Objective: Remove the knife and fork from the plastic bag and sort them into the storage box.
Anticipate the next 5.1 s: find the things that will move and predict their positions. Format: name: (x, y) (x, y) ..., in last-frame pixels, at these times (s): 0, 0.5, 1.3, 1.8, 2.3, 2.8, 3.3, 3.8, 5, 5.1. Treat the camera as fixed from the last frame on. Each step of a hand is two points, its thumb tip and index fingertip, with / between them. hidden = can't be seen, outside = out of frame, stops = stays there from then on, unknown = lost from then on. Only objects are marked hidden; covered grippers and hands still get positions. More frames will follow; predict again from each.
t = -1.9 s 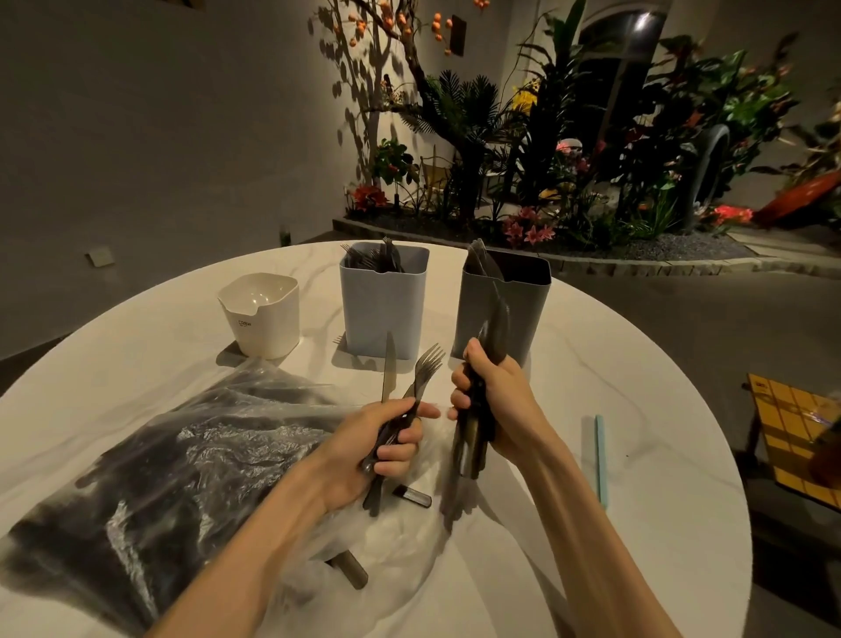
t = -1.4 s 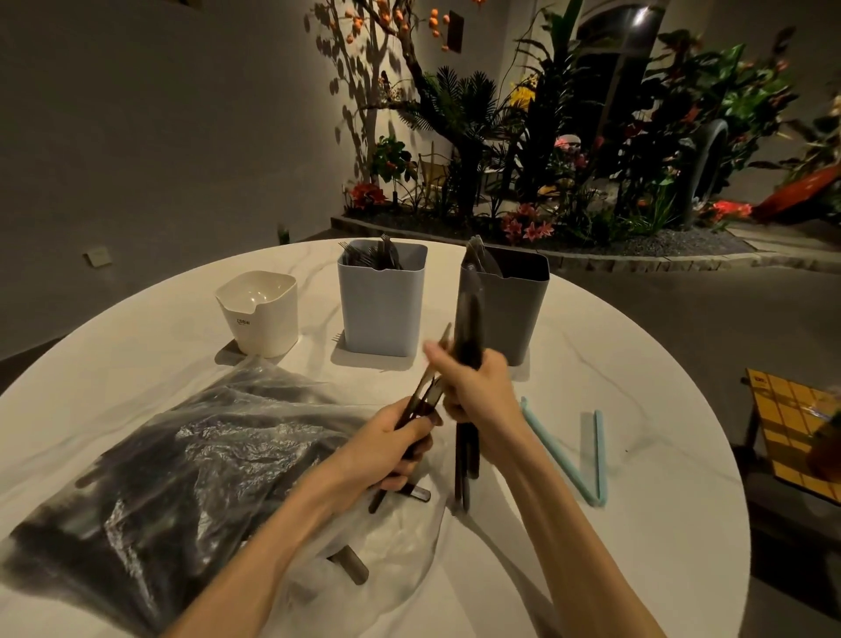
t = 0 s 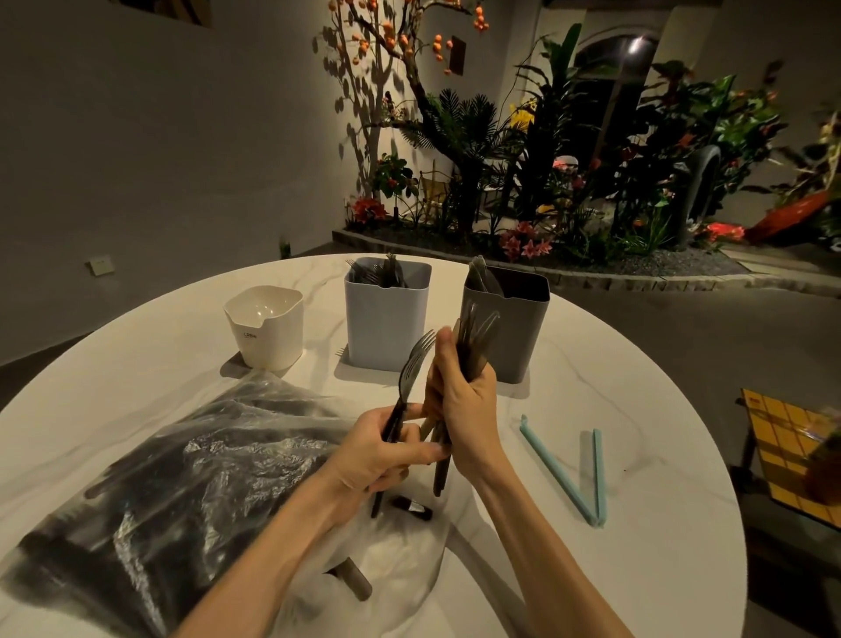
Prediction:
bunch of dark plastic knives: (456, 388) (460, 391) (449, 396) (486, 288) (509, 237) (497, 280) hidden hidden hidden hidden
small bunch of dark plastic forks: (398, 414) (404, 425) (389, 417) (374, 348) (413, 280) (401, 294) (397, 298) (394, 326) (374, 350) (373, 360)
left hand: (450, 448)/(442, 416) (447, 458)/(441, 439) (421, 438)/(429, 405) (387, 325)/(414, 328) (440, 269)/(455, 276) (427, 290)/(443, 292) (418, 296)/(441, 288) (410, 317)/(433, 314) (376, 335)/(395, 358) (371, 334)/(385, 361)
right hand: (439, 335)/(439, 373) (423, 342)/(434, 375) (408, 364)/(432, 397) (464, 238)/(470, 283) (485, 190)/(486, 232) (476, 249)/(477, 254) (525, 237)/(512, 231) (399, 354)/(394, 360) (358, 374)/(369, 384) (376, 339)/(389, 363)

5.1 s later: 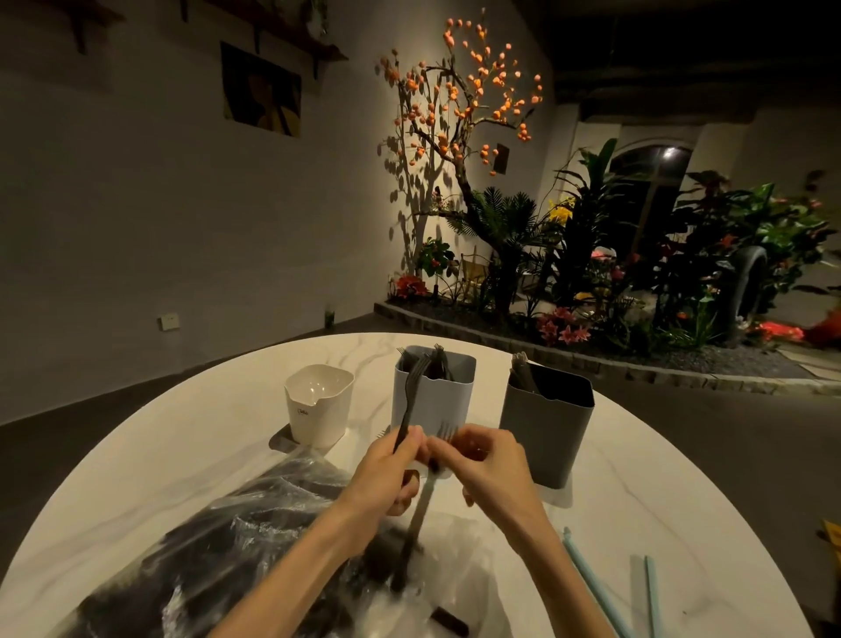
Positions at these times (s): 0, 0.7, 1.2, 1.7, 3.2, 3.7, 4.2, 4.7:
clear plastic bag of cutlery: (256, 559) (256, 559) (256, 559) (256, 559) (256, 559) (256, 559) outside outside
small bunch of dark plastic forks: (418, 454) (436, 370) (484, 292) (464, 328) hidden hidden hidden hidden
left hand: (418, 427)/(428, 455) (439, 433)/(440, 456) (401, 363)/(410, 375) (404, 368)/(414, 378) (259, 390)/(272, 385) (259, 418)/(273, 411) outside/(408, 559) (262, 577)/(304, 523)
right hand: (424, 435)/(434, 459) (455, 327)/(438, 332) (494, 246)/(495, 242) (442, 263)/(454, 297) (326, 362)/(337, 367) (322, 365)/(334, 372) (395, 536)/(403, 554) (364, 612)/(346, 576)

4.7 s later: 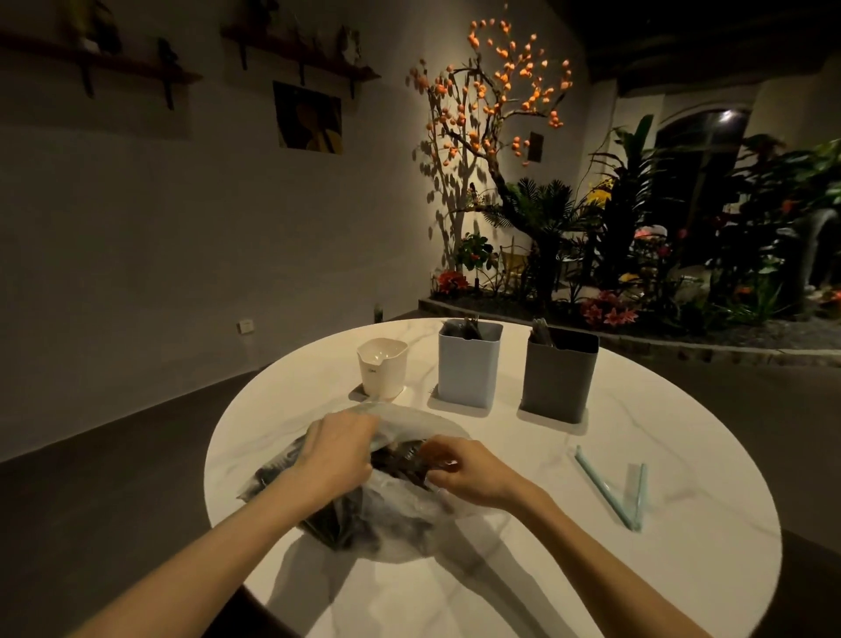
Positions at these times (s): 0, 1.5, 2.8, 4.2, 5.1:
bunch of dark plastic knives: hidden (426, 464) (469, 426) (474, 437) (491, 434)
dark plastic fork: hidden hidden hidden (489, 432) (492, 453)
left hand: (363, 448)/(385, 422) (384, 449)/(378, 395) (480, 398)/(485, 414) (494, 437)/(503, 440) (507, 453)/(520, 459)
right hand: (426, 474)/(413, 456) (398, 458)/(389, 436) (477, 434)/(459, 409) (485, 407)/(485, 423) (509, 400)/(501, 412)

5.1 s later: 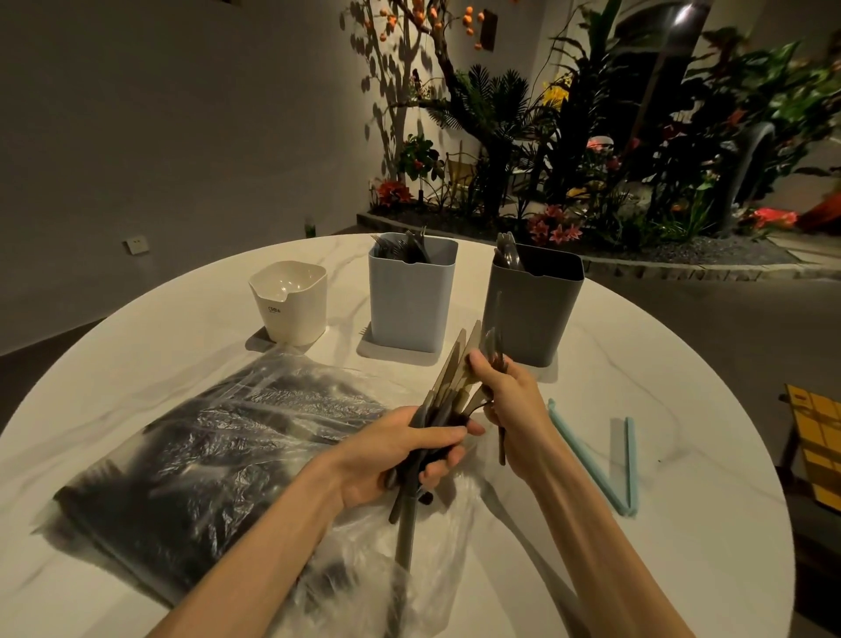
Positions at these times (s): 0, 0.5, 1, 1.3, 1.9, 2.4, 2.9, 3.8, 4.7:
bunch of dark plastic knives: (444, 401) (602, 358) (625, 361) (642, 351) (508, 416) (482, 428) (484, 407) (489, 399) (490, 364)
dark plastic fork: (447, 431) (466, 443) (467, 450) (460, 440) (393, 404) (346, 364) (394, 401) (438, 396) (422, 349)
left hand: (469, 433)/(485, 436) (470, 448)/(481, 461) (463, 428)/(475, 442) (450, 421)/(464, 436) (416, 369)/(418, 385) (346, 334)/(365, 359) (393, 342)/(422, 377) (451, 392)/(464, 374) (496, 348)/(466, 310)
right hand: (469, 350)/(458, 367) (633, 331)/(610, 328) (654, 325)/(629, 320) (685, 318)/(661, 309) (494, 341)/(484, 363) (402, 416)/(421, 425) (452, 361)/(439, 382) (445, 348)/(445, 369) (444, 333)/(452, 359)

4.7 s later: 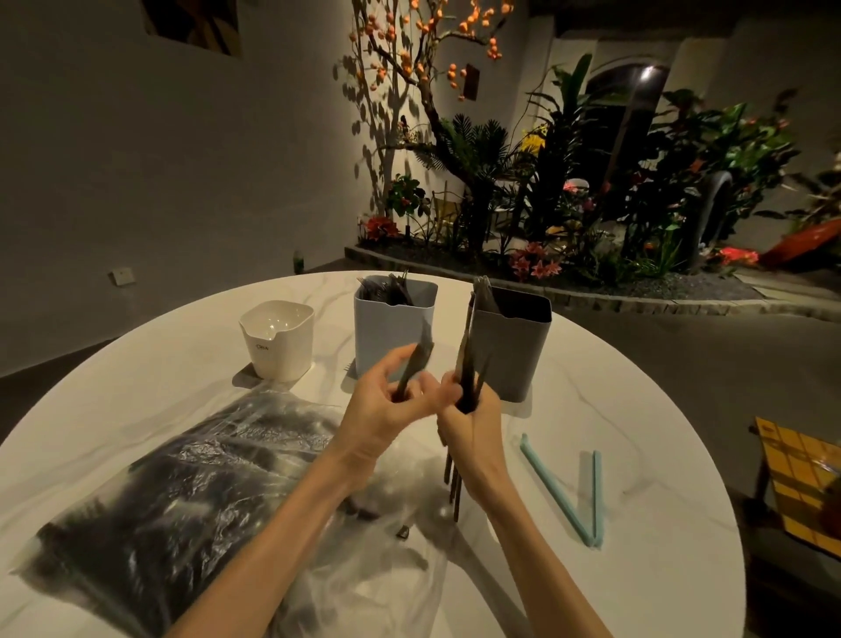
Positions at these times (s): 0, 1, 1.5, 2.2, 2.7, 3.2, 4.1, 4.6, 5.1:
clear plastic bag of cutlery: (230, 520) (230, 520) (230, 520) (230, 520) (230, 520) (230, 520) (230, 520) (215, 576) (187, 571)
bunch of dark plastic knives: (464, 401) (449, 412) (489, 331) (507, 277) hidden hidden hidden hidden hidden
dark plastic fork: (401, 388) (426, 392) (454, 290) (421, 307) (415, 324) (415, 247) hidden hidden hidden
left hand: (467, 388)/(442, 351) (464, 402)/(459, 397) (507, 296)/(500, 300) (439, 282)/(459, 300) (436, 297)/(453, 310) (353, 317)/(360, 308) (361, 552)/(367, 455) (227, 493)/(240, 438) (200, 518)/(163, 401)
right hand: (422, 372)/(430, 396) (429, 415)/(414, 434) (467, 312)/(457, 314) (483, 255)/(494, 273) (429, 236)/(423, 249) (407, 217)/(403, 218) (374, 447)/(378, 446) (327, 519)/(320, 466) (185, 545)/(239, 492)

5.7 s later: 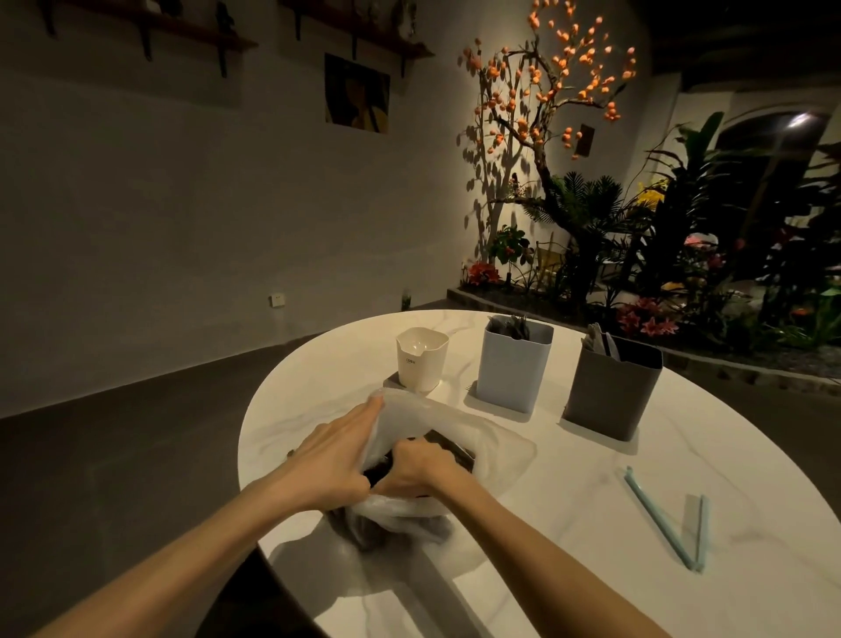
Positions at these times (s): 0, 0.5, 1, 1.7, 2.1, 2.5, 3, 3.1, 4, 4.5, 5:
clear plastic bag of cutlery: (394, 480) (387, 492) (394, 491) (428, 494) (407, 476) stops
large bunch of dark plastic forks: hidden (417, 474) (442, 475) (579, 409) (544, 395) (486, 429) (483, 440) (484, 439) (492, 443) (497, 450) (487, 439)
left hand: (366, 472)/(384, 382) (377, 490)/(375, 405) (396, 470)/(397, 397) (464, 424)/(473, 426) (538, 421)/(532, 425) (511, 428)/(512, 424) (505, 428)/(507, 419) (507, 429)/(510, 419) (526, 445)/(532, 435) (526, 457)/(535, 454) (519, 428)/(522, 426)
right hand: (370, 485)/(394, 465) (404, 484)/(409, 468) (451, 478)/(442, 465) (604, 448)/(593, 448) (546, 429)/(540, 431) (489, 452)/(486, 442) (523, 436)/(505, 449) (527, 434)/(509, 450) (561, 417)/(559, 426) (518, 418)/(525, 426) (502, 439)/(506, 435)

